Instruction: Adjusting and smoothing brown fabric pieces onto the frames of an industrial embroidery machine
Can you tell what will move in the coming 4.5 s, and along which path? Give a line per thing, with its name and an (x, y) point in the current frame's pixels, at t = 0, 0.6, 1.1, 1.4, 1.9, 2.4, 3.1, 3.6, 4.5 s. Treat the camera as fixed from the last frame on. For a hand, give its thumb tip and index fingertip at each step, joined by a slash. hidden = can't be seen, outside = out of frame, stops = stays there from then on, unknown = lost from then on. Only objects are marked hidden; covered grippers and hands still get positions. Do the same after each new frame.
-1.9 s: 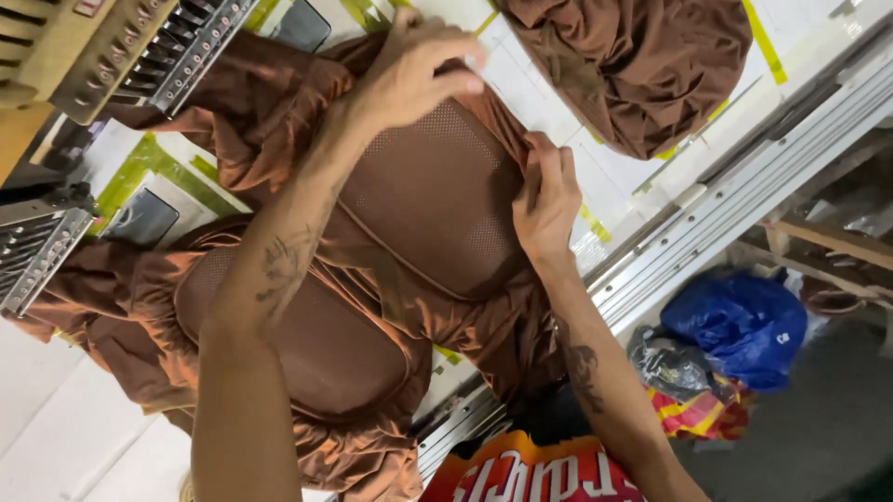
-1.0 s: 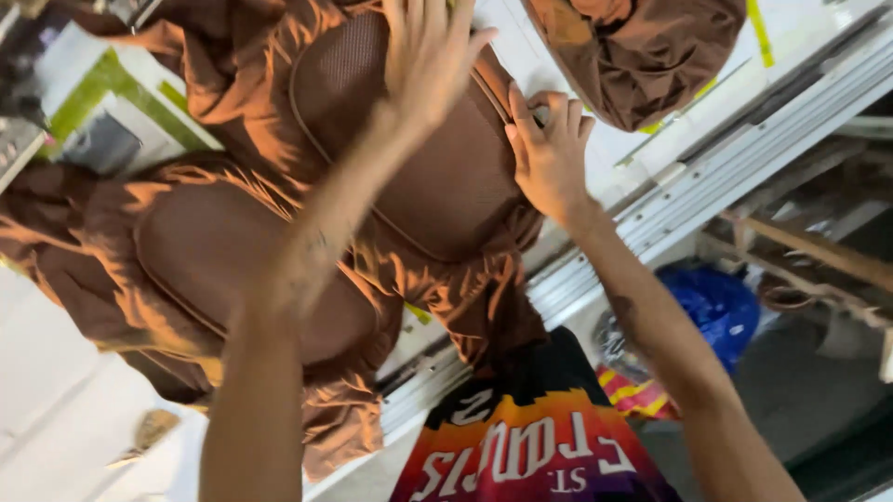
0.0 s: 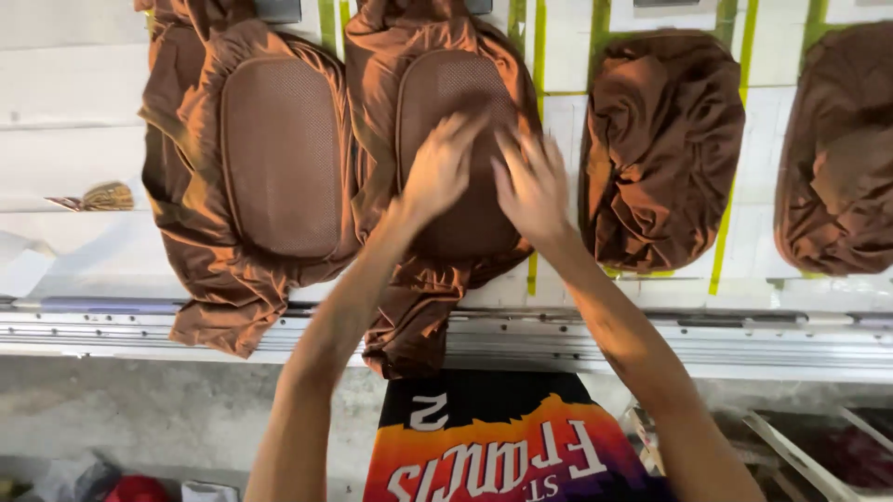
brown shirt on embroidery hoop: (446, 167) (456, 179) (451, 175) (458, 172) (463, 161) (451, 154) (440, 162) (450, 172) (450, 172)
brown shirt on embroidery hoop: (661, 151) (661, 151) (661, 151) (661, 151) (661, 151) (661, 151) (661, 151) (639, 167) (659, 137)
left hand: (469, 149)/(487, 125) (521, 45)/(503, 37) (490, 51)/(492, 34) (487, 40)/(481, 13) (457, 334)/(468, 293) (406, 259)/(388, 226) (403, 248)/(404, 225) (537, 269)/(543, 244) (541, 228)/(531, 221)
right hand: (499, 157)/(501, 128) (541, 66)/(542, 62) (520, 82)/(528, 75) (473, 112)/(497, 67) (488, 237)/(524, 192) (436, 212)/(444, 161) (349, 46)/(346, 7) (673, 170)/(682, 168) (682, 161)/(673, 123)

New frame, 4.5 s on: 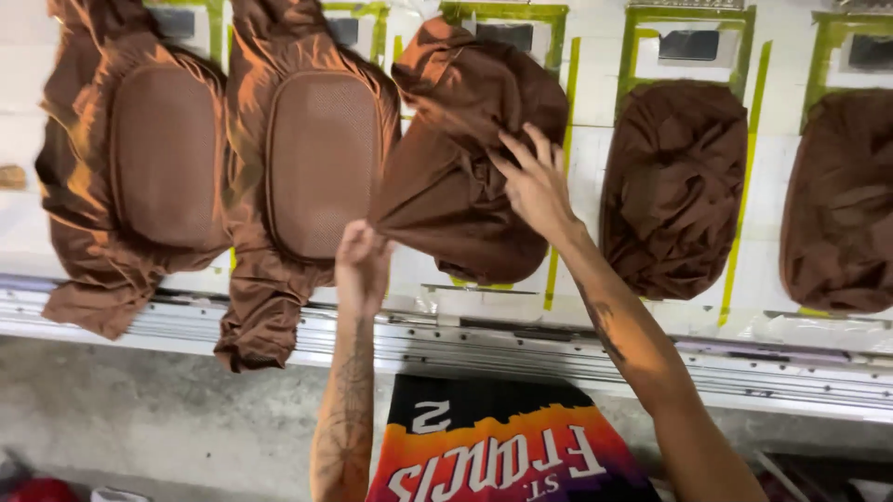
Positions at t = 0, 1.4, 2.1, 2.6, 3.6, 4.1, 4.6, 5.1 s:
brown shirt on embroidery hoop: (472, 160) (484, 197) (495, 179) (491, 203) (492, 195) (478, 172) (488, 190) (488, 167)
left hand: (381, 236)/(374, 229) (391, 317)/(387, 323) (457, 198)/(460, 184) (436, 400)/(442, 381) (472, 196)/(447, 147) (409, 161)/(390, 113) (457, 65)/(445, 69) (407, 179)/(406, 161)
right hand: (511, 186)/(489, 151) (508, 210)/(522, 201) (506, 126)/(530, 91) (432, 309)/(426, 286) (475, 179)/(499, 150) (431, 34)/(428, 20) (547, 202)/(546, 199) (438, 270)/(469, 228)

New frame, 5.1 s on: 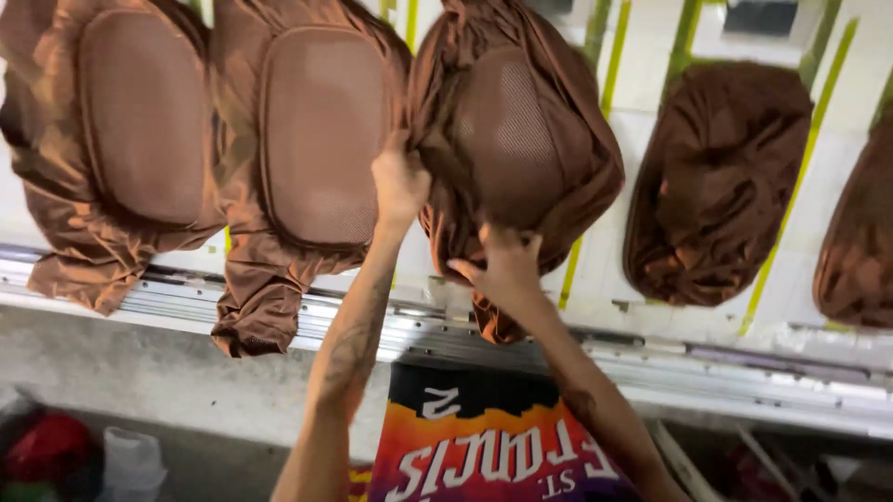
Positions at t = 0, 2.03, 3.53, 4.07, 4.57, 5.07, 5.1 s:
brown shirt on embroidery hoop: (509, 146) (524, 147) (511, 161) (508, 166) (505, 171) (518, 172) (520, 172)
left hand: (417, 156)/(418, 135) (607, 55)/(607, 77) (602, 130)/(606, 143) (597, 127)/(616, 130) (502, 337)/(508, 315) (500, 305)/(511, 284) (499, 283)/(513, 262)
right hand: (449, 264)/(485, 217) (554, 239)/(586, 233) (591, 176)/(600, 177) (594, 201)/(601, 170) (578, 245)/(572, 250) (568, 227)/(570, 218) (570, 208)/(575, 195)

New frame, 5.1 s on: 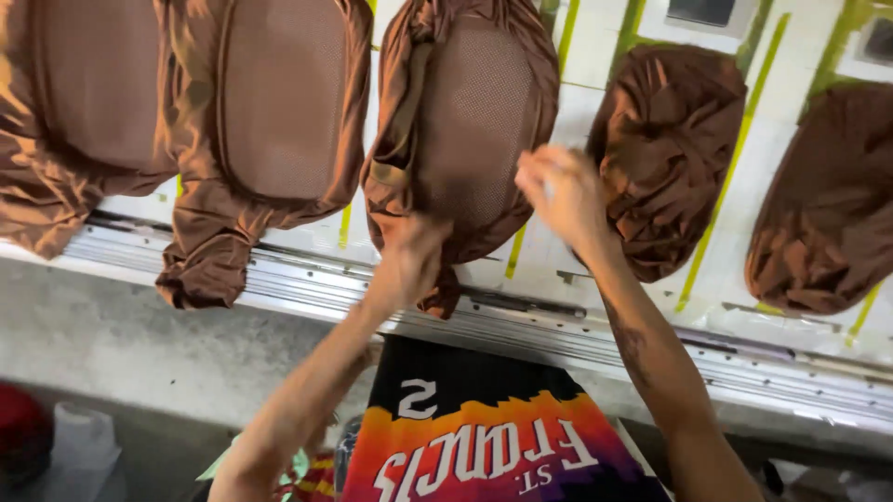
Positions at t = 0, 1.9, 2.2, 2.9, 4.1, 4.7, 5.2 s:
brown shirt on embroidery hoop: (463, 132) (459, 93) (457, 111) (460, 113) (454, 110) (448, 117) (441, 141)
right hand: (512, 173)/(518, 161) outside outside outside (382, 233)/(383, 184) (480, 243)/(453, 209) (494, 244)/(464, 218)

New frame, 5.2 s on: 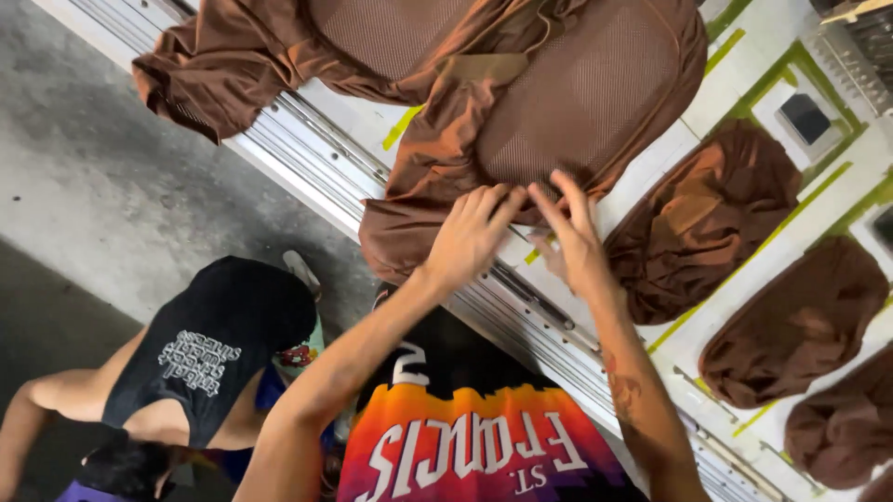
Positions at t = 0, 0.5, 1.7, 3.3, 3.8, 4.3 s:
brown shirt on embroidery hoop: (558, 105) (559, 117) (578, 105) (571, 111) (577, 99) (561, 122)
left hand: (479, 210)/(486, 184) (473, 224)/(497, 222) (580, 7)/outside outside outside (526, 92)/(531, 37)
right hand: (539, 231)/(533, 191) (558, 233)/(552, 231) outside outside outside unknown

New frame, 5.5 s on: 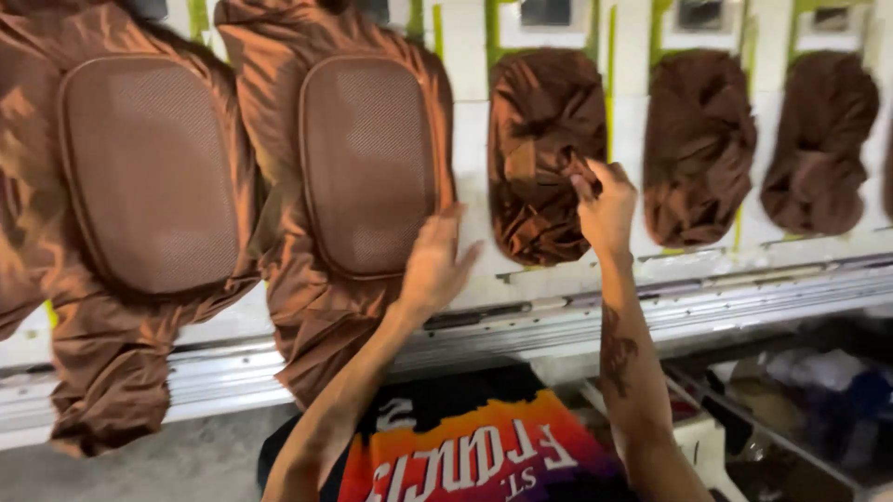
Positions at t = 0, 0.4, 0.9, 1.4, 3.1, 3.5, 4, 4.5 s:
brown shirt on embroidery hoop: (547, 156) (585, 180) (588, 184) (604, 151) (629, 229) (555, 206) (561, 199) (554, 174)
left hand: (479, 245)/(463, 208) (475, 252)/(476, 226) (556, 209)/(531, 177) (484, 173)/(473, 163) (496, 297)/(490, 288) (530, 314)/(523, 303) (546, 168)/(512, 119) (514, 89)/(507, 69)
right hand: (571, 181)/(586, 161) (579, 254)/(568, 232) (634, 136)/(613, 120) (597, 41)/(605, 1) (621, 398)/(602, 419) (582, 218)/(577, 200) (572, 108)/(561, 91) (548, 109)/(561, 52)

